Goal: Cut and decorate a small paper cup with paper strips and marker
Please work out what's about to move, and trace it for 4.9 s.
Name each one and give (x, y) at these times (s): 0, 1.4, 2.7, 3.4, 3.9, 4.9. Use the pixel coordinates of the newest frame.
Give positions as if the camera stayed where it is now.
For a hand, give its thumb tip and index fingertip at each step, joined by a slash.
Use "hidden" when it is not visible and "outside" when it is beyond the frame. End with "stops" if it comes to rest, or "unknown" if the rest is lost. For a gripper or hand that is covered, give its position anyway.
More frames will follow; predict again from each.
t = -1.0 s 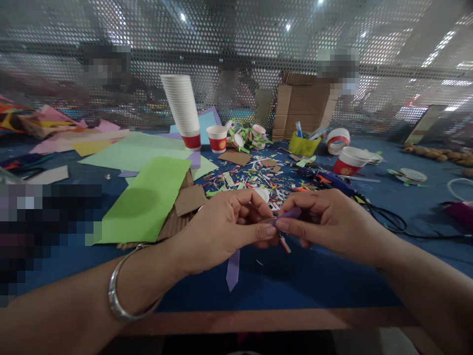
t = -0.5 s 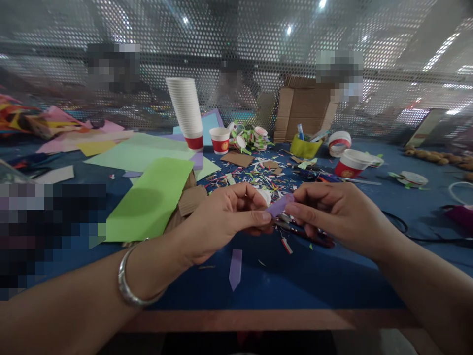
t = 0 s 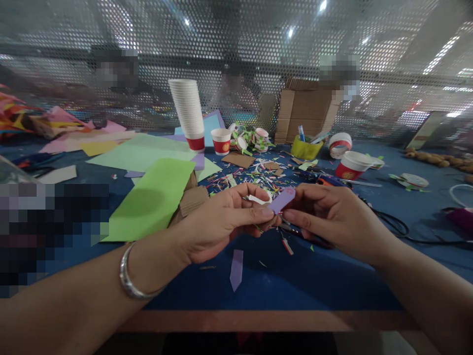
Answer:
purple paper strip with cardboard disc: (282, 201) (256, 180) (232, 167) (232, 173) (234, 177) (234, 177)
blue hot glue gun: (334, 181) (334, 181) (335, 174) (369, 138) (348, 147) (316, 186)
left hand: (276, 211)/(268, 201) (266, 191)/(252, 188) (248, 174)/(241, 180) (249, 178)/(246, 182) (247, 184)/(250, 187) (250, 185)/(253, 188)
right hand: (281, 214)/(285, 219) (279, 214)/(278, 219) (329, 185)/(340, 190) (373, 144)/(366, 154) (361, 157)/(343, 169) (299, 208)/(297, 213)

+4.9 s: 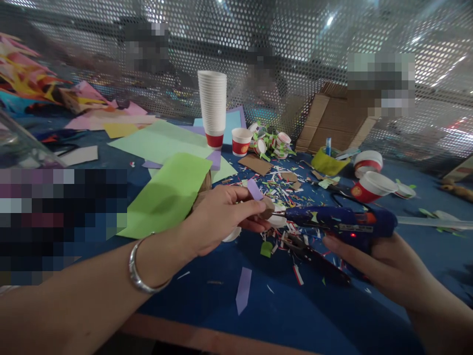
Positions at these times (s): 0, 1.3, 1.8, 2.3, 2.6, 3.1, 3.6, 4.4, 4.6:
blue hot glue gun: (347, 223) hidden hidden (350, 224) (363, 212) (358, 222) (355, 227) stops
left hand: (271, 204)/(274, 208) (275, 203)/(273, 209) (276, 203)/(274, 209) (271, 201)/(274, 204) (270, 196)/(270, 199) (270, 197)/(269, 199) (272, 204)/(274, 206) (272, 203)/(272, 202) (273, 203)/(271, 204)

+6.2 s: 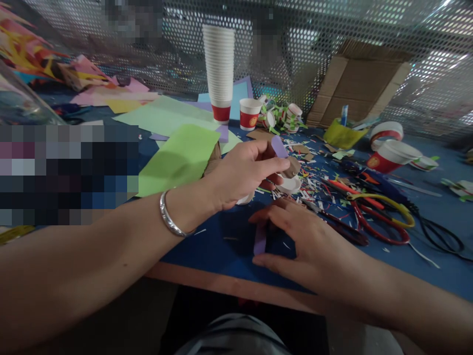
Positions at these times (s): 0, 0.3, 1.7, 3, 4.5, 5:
purple paper strip with cardboard disc: (281, 149) (281, 149) (274, 143) (296, 153) (280, 157) (281, 183)
purple pointed paper strip: (260, 240) (264, 242) (307, 175) (304, 193) (310, 182) (315, 185)
left hand: (291, 162)/(289, 164) (290, 162)/(290, 163) (292, 152)/(294, 154) (307, 167)/(298, 169) (307, 178)/(301, 169) (305, 197)/(306, 178)
right hand: (257, 254)/(252, 227) (261, 250)/(250, 236) (300, 185)/(311, 171) (294, 194)/(297, 186) (313, 175)/(306, 185) (307, 190)/(306, 197)

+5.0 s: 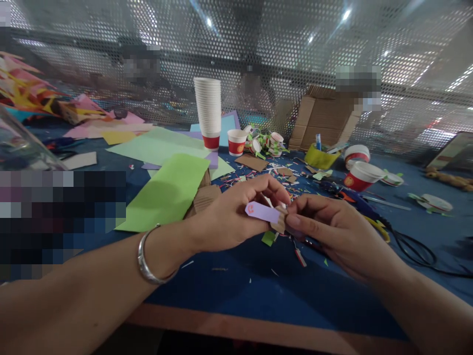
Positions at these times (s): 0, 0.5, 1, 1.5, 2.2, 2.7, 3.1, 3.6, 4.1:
purple paper strip with cardboard disc: (264, 212) (265, 197) (255, 187) (262, 191) (283, 177) (282, 186) (268, 201) (261, 214) (263, 211)
purple pointed paper strip: (292, 213) (297, 215) (290, 203) (293, 204) hidden hidden (306, 212) (294, 217) (292, 214)
white cut paper cup bottom: hidden hidden (233, 225) (233, 225) (229, 215) (232, 209) (265, 215) (269, 218) (271, 214)
left hand: (286, 224)/(285, 206) (290, 206)/(280, 204) (276, 190)/(267, 193) (288, 197)/(273, 197) (243, 232)/(233, 209) (238, 219)/(239, 196) (264, 226)/(280, 173) (270, 232)/(285, 178) (274, 230)/(284, 186)
right hand: (286, 218)/(288, 223) (289, 207)/(290, 213) (302, 192)/(301, 193) (282, 205)/(282, 193) (292, 192)/(293, 183) (293, 202)/(293, 191) (287, 215)/(283, 203) (284, 222)/(278, 208) (291, 210)/(283, 202)

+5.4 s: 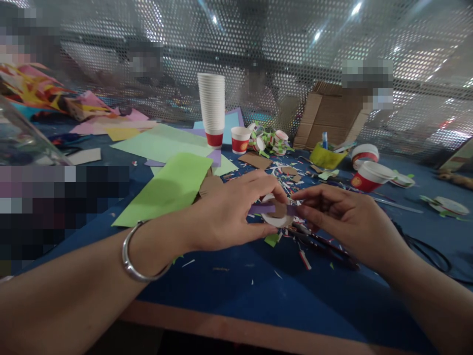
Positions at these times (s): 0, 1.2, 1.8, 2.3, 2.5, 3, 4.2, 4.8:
purple paper strip with cardboard disc: (265, 209) (251, 182) (246, 181) (263, 210) (262, 210) (264, 210) hidden hidden
purple pointed paper strip: (295, 210) (279, 177) (271, 174) hidden hidden hidden hidden (296, 211)
white cut paper cup bottom: (277, 212) (261, 181) (251, 178) (258, 192) (261, 199) (269, 216) (269, 215) (274, 208)
white cut paper cup bottom: hidden (277, 204) (305, 193) (286, 213) (287, 214) (287, 213) (283, 230) (278, 222)
left hand: (278, 227)/(288, 209) (272, 194)/(259, 162) (268, 191)/(253, 159) (286, 233)/(295, 183) (286, 234)/(296, 186) (293, 236)/(290, 183) (287, 233)/(285, 190) (285, 226)/(285, 191)
right hand: (296, 208)/(291, 201) (277, 212)/(278, 194) (302, 212)/(307, 179) (291, 228)/(284, 198) (290, 230)/(283, 200) (292, 231)/(284, 203) (284, 243)/(270, 211) (290, 229)/(287, 202)

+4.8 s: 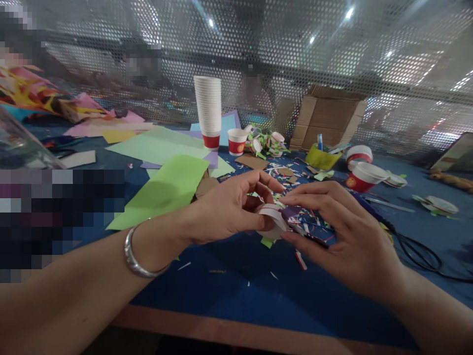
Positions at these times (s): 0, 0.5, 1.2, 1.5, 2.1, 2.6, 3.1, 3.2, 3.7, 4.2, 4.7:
purple paper strip with cardboard disc: hidden hidden hidden hidden hidden (280, 251) (288, 246) hidden hidden hidden hidden
purple pointed paper strip: (290, 212) (292, 211) (293, 210) (292, 209) (283, 193) (280, 196) (278, 201) (279, 205) hidden hidden hidden
white cut paper cup bottom: (269, 210) (269, 207) (271, 208) (271, 205) (268, 199) (272, 209) (273, 216) (274, 218) (281, 214) (280, 215) (280, 219)
white cut paper cup bottom: (273, 224) (273, 221) (276, 222) (277, 219) (278, 211) (282, 224) (288, 224) (290, 223) (293, 213) (292, 214) (293, 219)
left hand: (281, 227)/(280, 193) (288, 225)/(279, 194) (287, 224)/(277, 196) (284, 222)/(280, 193) (287, 215)/(270, 200) (299, 223)/(273, 209) (297, 240)/(273, 214) (300, 247)/(273, 214) (303, 240)/(272, 219) (299, 242)/(283, 203) (299, 252)/(281, 205)
right hand: (285, 230)/(282, 204) (292, 225)/(280, 216) (288, 223)/(287, 201) (284, 227)/(284, 202) (291, 217)/(291, 200) (294, 215)/(290, 208) (297, 213)/(294, 205) (300, 212)/(295, 204) (292, 224)/(296, 198) (291, 229)/(296, 203) (288, 234)/(291, 212)

